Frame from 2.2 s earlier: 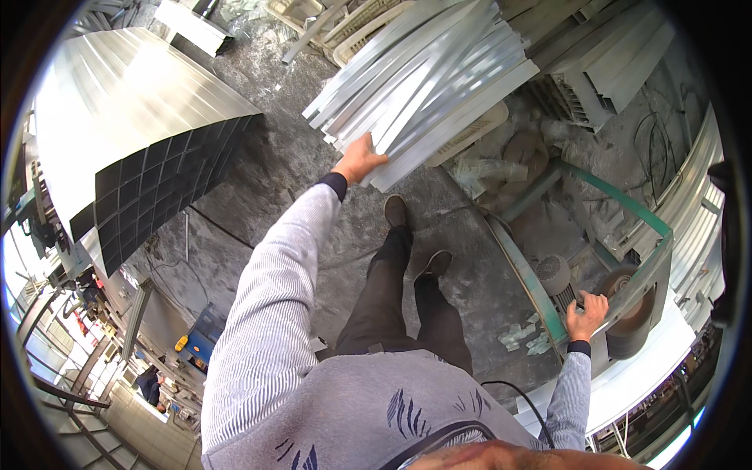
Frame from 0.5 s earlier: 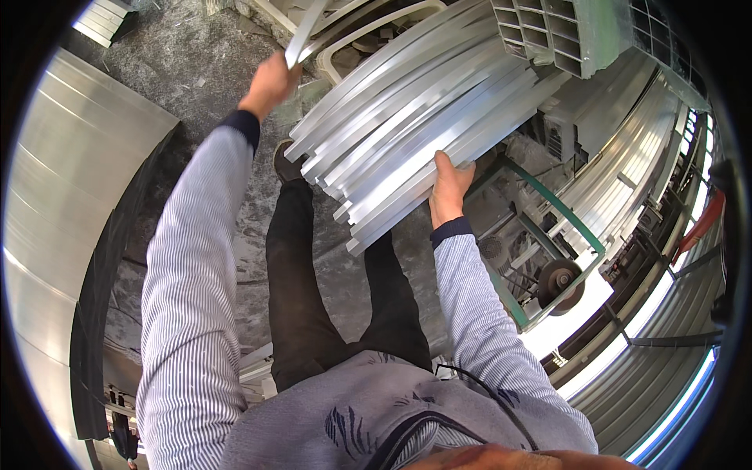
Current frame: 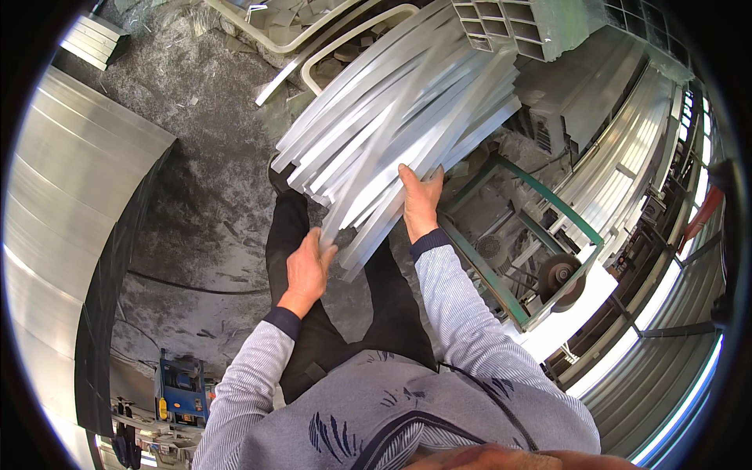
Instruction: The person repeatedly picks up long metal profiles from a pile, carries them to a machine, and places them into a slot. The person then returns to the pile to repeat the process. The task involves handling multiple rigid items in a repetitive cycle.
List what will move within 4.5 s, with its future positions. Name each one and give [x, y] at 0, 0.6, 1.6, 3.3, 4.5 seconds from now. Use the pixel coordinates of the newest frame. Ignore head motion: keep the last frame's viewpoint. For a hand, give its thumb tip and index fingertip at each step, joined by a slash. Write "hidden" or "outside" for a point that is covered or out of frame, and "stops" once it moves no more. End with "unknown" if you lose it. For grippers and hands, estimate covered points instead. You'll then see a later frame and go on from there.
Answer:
bundle of aluminium profiles: [432, 153] [431, 145] [435, 145] [563, 266] [536, 391]
single aluminium profile: [315, 42] [315, 42] [298, 60] hidden hidden
left hand: [336, 249]/[320, 229] [382, 229]/[373, 195] [268, 93]/[261, 88] [450, 305]/[442, 266] [452, 415]/[447, 400]
right hand: [403, 166]/[427, 154] [411, 151]/[446, 147] [411, 157]/[443, 154] [531, 291]/[539, 272] [516, 407]/[519, 398]

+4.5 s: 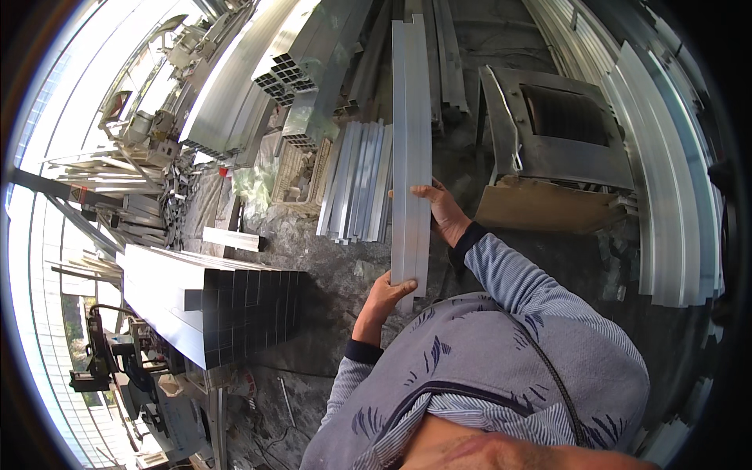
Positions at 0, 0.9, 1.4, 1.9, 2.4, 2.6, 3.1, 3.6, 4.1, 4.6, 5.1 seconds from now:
bundle of aluminium profiles: [411, 159] [549, 143] [579, 173] [591, 188] [596, 136] [590, 110] [594, 130] [604, 184] [599, 206] [590, 130] [595, 140]
left hand: [417, 281]/[414, 274] [560, 258]/[547, 259] [580, 280]/[570, 276] [598, 283]/[587, 280] [614, 211]/[604, 214] [610, 180]/[602, 184] [612, 204]/[602, 208] [610, 272]/[600, 271] [604, 298]/[595, 295] [604, 203]/[596, 207] [608, 218]/[596, 219]
right hand: [414, 188]/[401, 180] [562, 176]/[541, 170] [583, 200]/[564, 199] [592, 214]/[579, 216] [585, 157]/[591, 131] [579, 131]/[579, 110] [586, 148]/[585, 128] [593, 215]/[596, 191] [590, 243]/[593, 218] [579, 149]/[586, 129] [585, 163]/[596, 141]

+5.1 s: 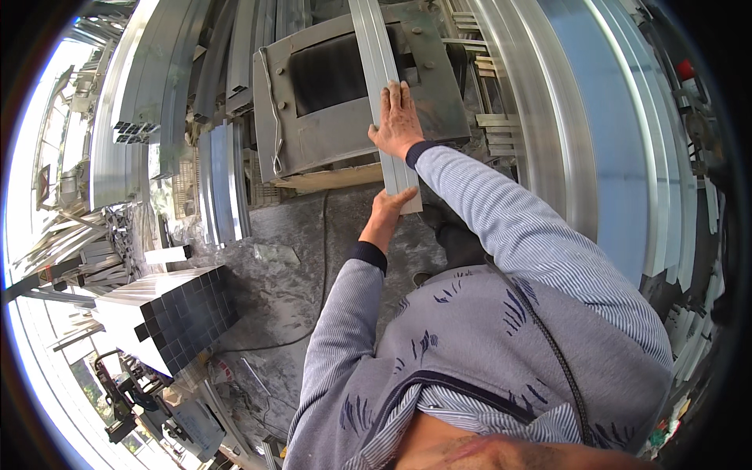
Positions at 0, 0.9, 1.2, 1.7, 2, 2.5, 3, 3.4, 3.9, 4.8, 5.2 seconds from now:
bundle of aluminium profiles: [383, 88] [378, 204] [371, 171] [375, 62] [377, 88] [392, 170] [375, 135] [369, 60] [385, 105] [397, 218] [399, 225]
left hand: [415, 189]/[410, 187] [411, 300]/[408, 290] [404, 283]/[412, 266] [412, 145]/[375, 141] [413, 194]/[382, 188] [420, 283]/[393, 277] [410, 250]/[380, 242] [404, 147]/[369, 141] [422, 219]/[388, 211] [415, 313]/[386, 304] [403, 310]/[387, 301]
right hand: [374, 124]/[387, 88] [374, 252]/[381, 209] [372, 203]/[383, 153] [364, 91]/[367, 55] [370, 138]/[369, 100] [385, 237]/[385, 201] [369, 200]/[369, 164] [357, 93]/[358, 63] [379, 173]/[377, 138] [393, 272]/[391, 234] [400, 267]/[396, 261]

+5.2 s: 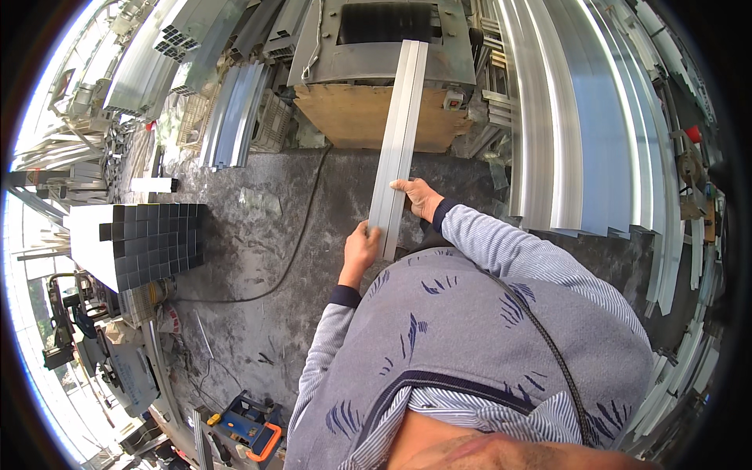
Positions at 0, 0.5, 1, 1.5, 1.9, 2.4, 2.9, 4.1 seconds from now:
bundle of aluminium profiles: [398, 143] [398, 143] [397, 143] [402, 129] [397, 51] [412, 27] [412, 71] [411, 22]
left hand: [383, 232]/[368, 224] [381, 229]/[382, 222] [389, 230]/[391, 227] [404, 230]/[400, 225] [404, 129]/[400, 130] [420, 81]/[418, 86] [417, 162]/[415, 160] [418, 80]/[415, 83]
right hand: [390, 184]/[386, 183] [386, 184]/[391, 179] [394, 192]/[409, 169] [382, 173]/[397, 133] [381, 80]/[391, 52] [398, 43]/[406, 20] [397, 111]/[405, 80] [395, 41]/[410, 16]

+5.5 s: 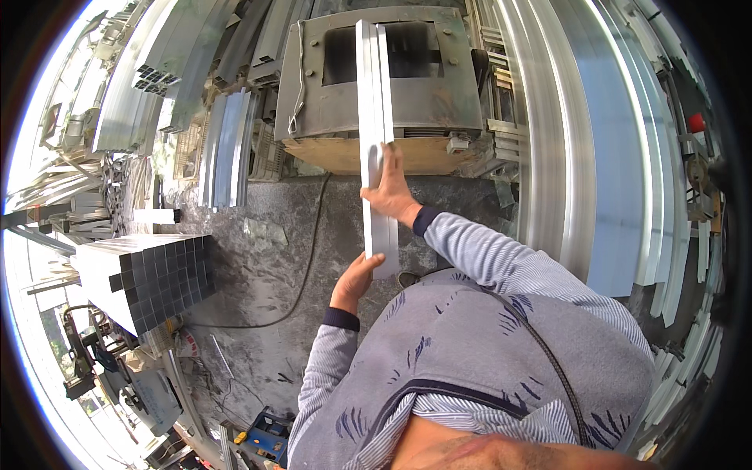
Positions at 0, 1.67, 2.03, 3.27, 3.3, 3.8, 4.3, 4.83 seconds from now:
bundle of aluminium profiles: [377, 139] [396, 151] [396, 62] [395, 144] [394, 145] [376, 187] [361, 239] [364, 136]
left hand: [384, 255]/[391, 247] [409, 273]/[383, 262] [413, 163]/[383, 149] [405, 260]/[377, 246] [404, 263]/[376, 248] [375, 295]/[350, 281] [320, 345]/[300, 327] [394, 270]/[370, 252]
right hand: [366, 188]/[387, 141] [375, 220]/[383, 181] [377, 103]/[384, 71] [377, 208]/[385, 168] [375, 210]/[383, 170] [377, 249]/[368, 210] [381, 225]/[356, 219] [353, 169]/[367, 158]

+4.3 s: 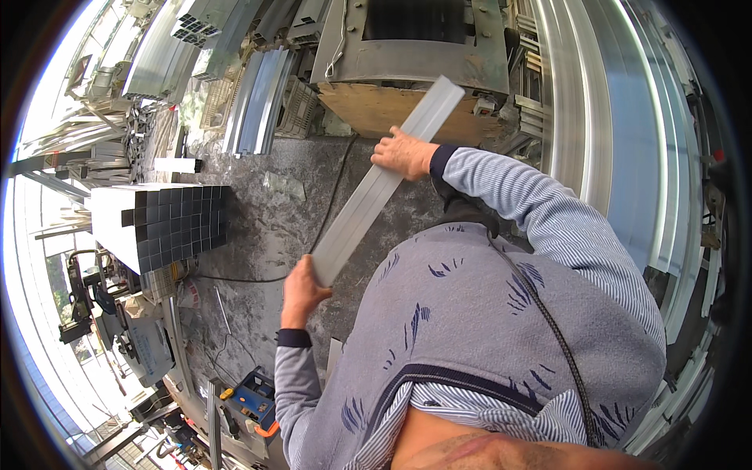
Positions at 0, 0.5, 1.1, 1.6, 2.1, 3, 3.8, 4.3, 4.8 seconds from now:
bundle of aluminium profiles: [382, 179] [397, 82] [438, 29] [437, 67] [419, 104] [429, 35] [421, 93] [395, 115] [422, 48]
left hand: [325, 284]/[308, 261] [410, 215]/[388, 196] [447, 110]/[442, 112] [434, 174]/[431, 167] [402, 215]/[401, 208] [428, 120]/[423, 120] [417, 201]/[415, 195] [396, 230]/[395, 220] [418, 129]/[432, 134]
right hand: [404, 169]/[380, 160] [383, 109]/[397, 104] [421, 38]/[444, 18] [419, 89]/[433, 63] [396, 131]/[413, 103] [408, 46]/[421, 24] [397, 116]/[411, 88] [376, 139]/[388, 107] [420, 46]/[436, 32]

